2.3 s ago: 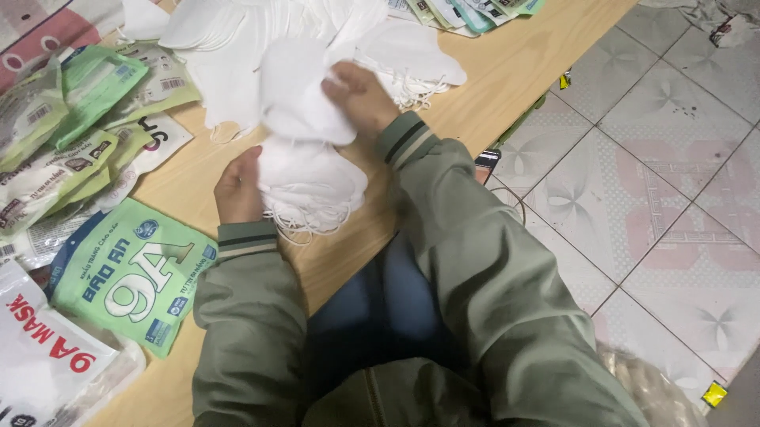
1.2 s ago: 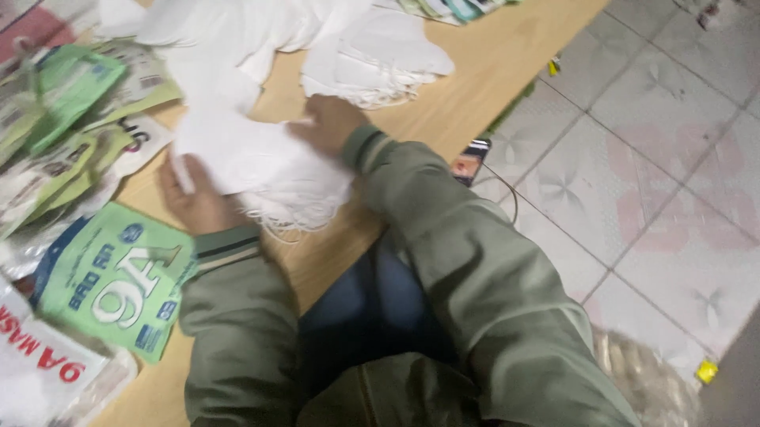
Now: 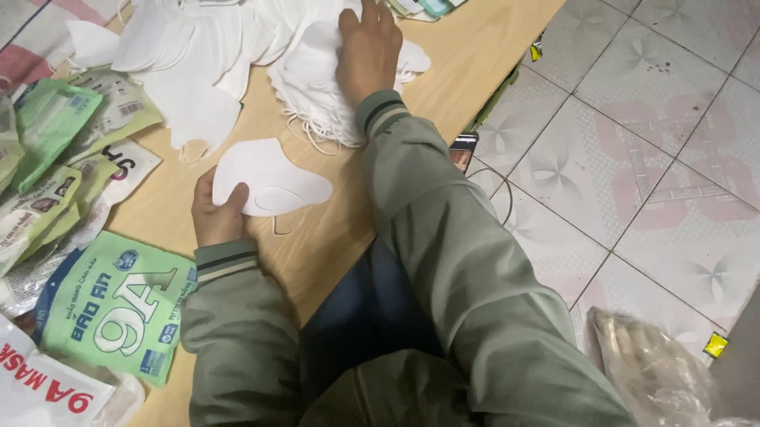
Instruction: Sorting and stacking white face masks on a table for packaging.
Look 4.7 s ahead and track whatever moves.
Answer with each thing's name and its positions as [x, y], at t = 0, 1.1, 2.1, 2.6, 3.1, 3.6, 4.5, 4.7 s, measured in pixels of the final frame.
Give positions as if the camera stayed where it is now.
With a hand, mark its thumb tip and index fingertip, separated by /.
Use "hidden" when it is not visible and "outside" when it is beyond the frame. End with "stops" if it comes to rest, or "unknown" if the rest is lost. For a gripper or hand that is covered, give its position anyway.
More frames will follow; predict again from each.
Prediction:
bunch of white face masks: [268, 178] [248, 190] [245, 192] [248, 199] [244, 184] [250, 186] stops
white face mask: hidden hidden [307, 75] [241, 143] hidden hidden hidden hidden
white face mask: hidden hidden hidden hidden [306, 73] [275, 62] hidden hidden
white face mask: hidden hidden hidden hidden hidden hidden [306, 76] [286, 70]
left hand: [245, 186]/[224, 168] [216, 186]/[205, 170] [213, 184]/[204, 170] [180, 172]/[197, 161] [212, 180]/[161, 161] [198, 173]/[204, 166] [222, 178]/[211, 162] [211, 174]/[207, 163]
right hand: [356, 52]/[349, 24] [332, 99]/[314, 85] [328, 62]/[335, 22] [243, 118]/[272, 121] [325, 83]/[346, 61] [298, 62]/[299, 48] [338, 90]/[342, 77] [309, 76]/[308, 69]

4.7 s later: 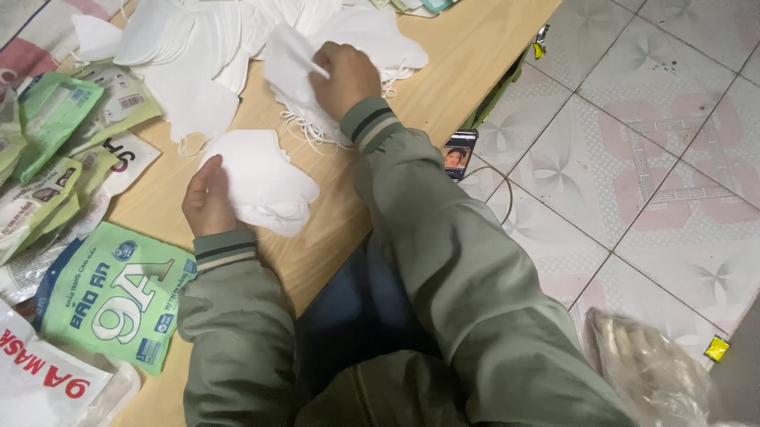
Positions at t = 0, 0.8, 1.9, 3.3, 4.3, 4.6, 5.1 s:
bunch of white face masks: [259, 178] [268, 178] [268, 177] [271, 188] [275, 179] [264, 193] [263, 181]
white face mask: hidden [319, 70] [266, 164] hidden hidden hidden hidden
white face mask: hidden hidden hidden hidden [297, 72] [242, 161] [256, 176]
left hand: [220, 168]/[216, 158] [229, 168]/[220, 164] [221, 163]/[226, 159] [204, 155]/[226, 149] [226, 168]/[229, 157] [163, 165]/[210, 142] [230, 170]/[225, 167]
right hand: [317, 72]/[316, 65] [336, 65]/[357, 18] [270, 114]/[266, 112] [277, 90]/[278, 94] [331, 32]/[322, 27] [259, 111]/[241, 114] [314, 87]/[341, 38]

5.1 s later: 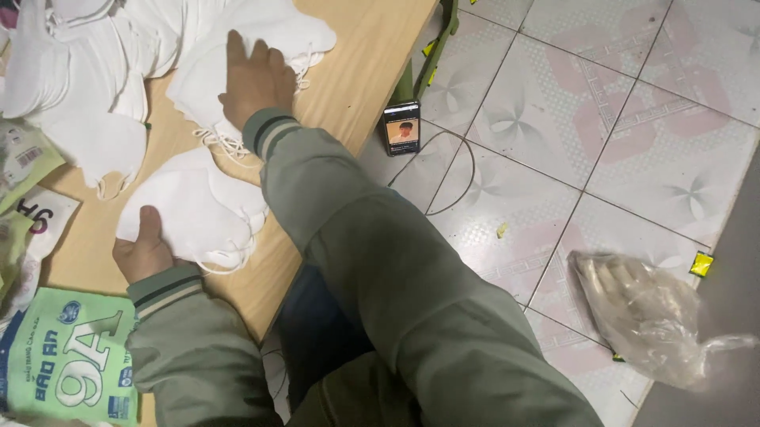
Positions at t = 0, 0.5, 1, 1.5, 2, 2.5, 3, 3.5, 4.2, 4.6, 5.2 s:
bunch of white face masks: [194, 208] [194, 211] [190, 224] [196, 205] [202, 203] [173, 224] [182, 208] [193, 204] [184, 215] [196, 202] [189, 224]
white face mask: hidden [211, 85] [166, 192] [185, 203] hidden hidden hidden hidden hidden hidden hidden
white face mask: hidden hidden hidden hidden [178, 88] [149, 217] hidden hidden hidden hidden hidden
white face mask: hidden hidden hidden hidden hidden hidden hidden [170, 74] [168, 213] hidden hidden
white face mask: hidden hidden hidden hidden hidden hidden hidden hidden hidden [206, 79] [86, 165]
left hand: [150, 206]/[148, 203] [136, 209]/[110, 207] [73, 213]/[113, 190] [151, 207]/[81, 199] [153, 204]/[144, 194] [127, 211]/[130, 203] [146, 205]/[84, 200] [147, 207]/[139, 199] [149, 206]/[134, 200] [155, 203]/[145, 192] [74, 217]/[132, 210]
right hand: [223, 94]/[235, 33] [251, 73]/[224, 54] [149, 144]/[145, 131] [238, 75]/[247, 23] [208, 80]/[162, 35] [129, 179]/[128, 164] [234, 108]/[207, 62] [218, 93]/[199, 89] [172, 129]/[165, 133] [244, 125]/[223, 97] [142, 146]/[131, 153]

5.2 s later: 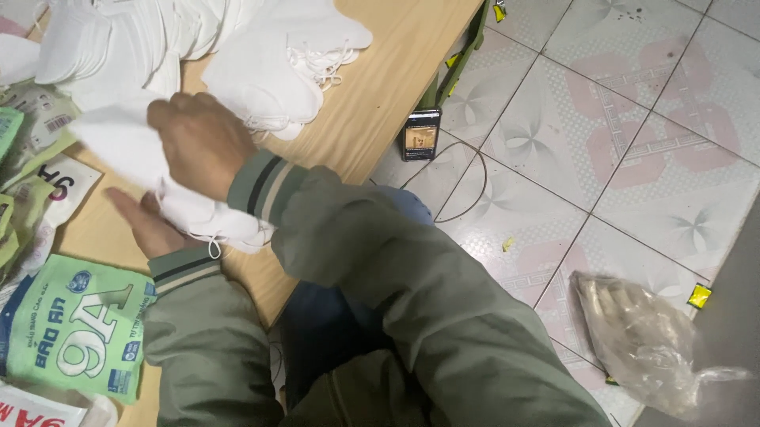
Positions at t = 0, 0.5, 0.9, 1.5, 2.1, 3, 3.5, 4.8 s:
bunch of white face masks: [211, 211] [215, 204] [221, 191] [219, 188] [227, 193] [222, 191] [215, 180] [218, 182]
white face mask: [125, 142] [203, 201] hidden hidden hidden hidden hidden hidden
white face mask: hidden hidden [248, 73] [220, 54] [201, 155] hidden hidden hidden
white face mask: hidden hidden hidden hidden hidden [155, 88] [196, 166] hidden
left hand: [107, 192]/[156, 192] [164, 189]/[166, 186] [165, 180]/[171, 175] [172, 183]/[123, 173] [138, 186]/[162, 172] [152, 179]/[150, 168] [184, 182]/[169, 166] [180, 179]/[170, 163]
right hand: [180, 129]/[168, 135] [223, 144]/[202, 142] [281, 91]/[282, 63] [242, 46]/[244, 33] [227, 124]/[226, 133] [193, 77]/[188, 74] [236, 89]/[241, 84] [244, 106]/[226, 89]

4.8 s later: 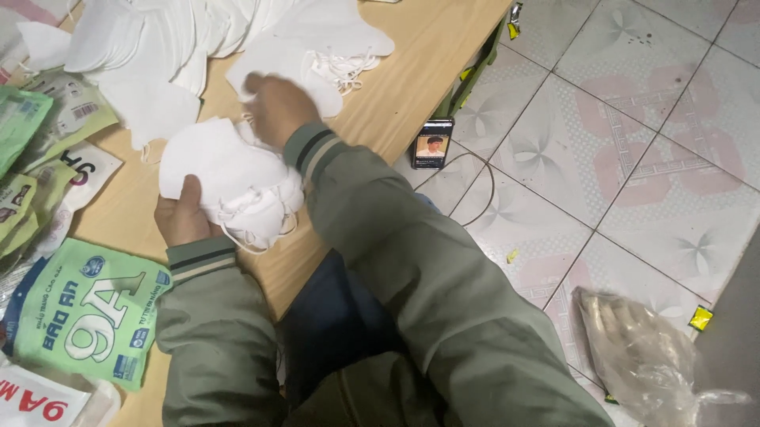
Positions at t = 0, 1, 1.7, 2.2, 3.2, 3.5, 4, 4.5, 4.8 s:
bunch of white face masks: [232, 180] [246, 188] [246, 185] [241, 169] [232, 169] [246, 172] [247, 172] [253, 184] [250, 179]
white face mask: hidden hidden [188, 107] [225, 150] hidden hidden hidden hidden hidden
white face mask: hidden hidden hidden hidden [325, 24] [323, 27] [276, 28] [165, 144] [211, 180]
left hand: [195, 176]/[186, 159] [133, 175]/[197, 162] [144, 169]/[186, 145] [185, 167]/[170, 150] [179, 168]/[156, 157] [205, 171]/[159, 148] [203, 169]/[193, 152] [152, 165]/[207, 157] [180, 166]/[198, 163]
right hand: [261, 109]/[245, 91] [237, 87]/[240, 84] [224, 98]/[226, 92] [309, 90]/[318, 62] [254, 89]/[256, 85] [357, 70]/[351, 43] [320, 22]/[323, 19] [220, 121]/[221, 126] [236, 158]/[224, 148]

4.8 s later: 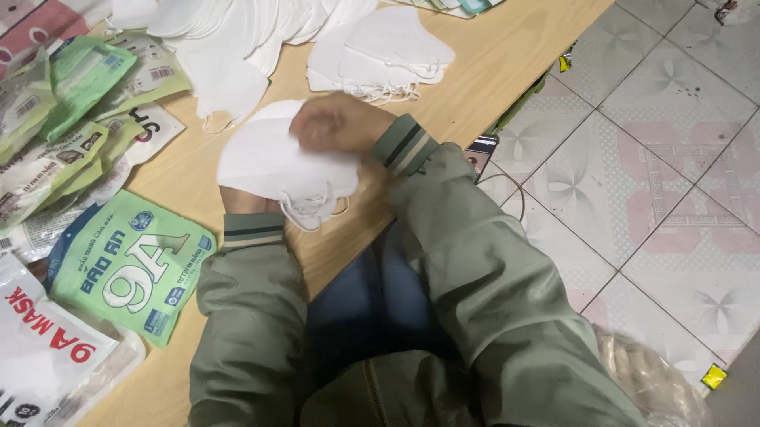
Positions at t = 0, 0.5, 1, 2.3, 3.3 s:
white face mask: [275, 160] [279, 172] [271, 140] hidden hidden
white face mask: [398, 38] [398, 38] [398, 38] [362, 27] [292, 131]
left hand: [240, 142]/[255, 142] [241, 134]/[239, 113] [246, 134]/[254, 129] [264, 143]/[266, 134] [254, 139]/[257, 129]
right hand: [300, 143]/[290, 132] [283, 165]/[276, 126] [286, 120]/[292, 107] [377, 44]/[382, 46] [327, 71]/[338, 50]

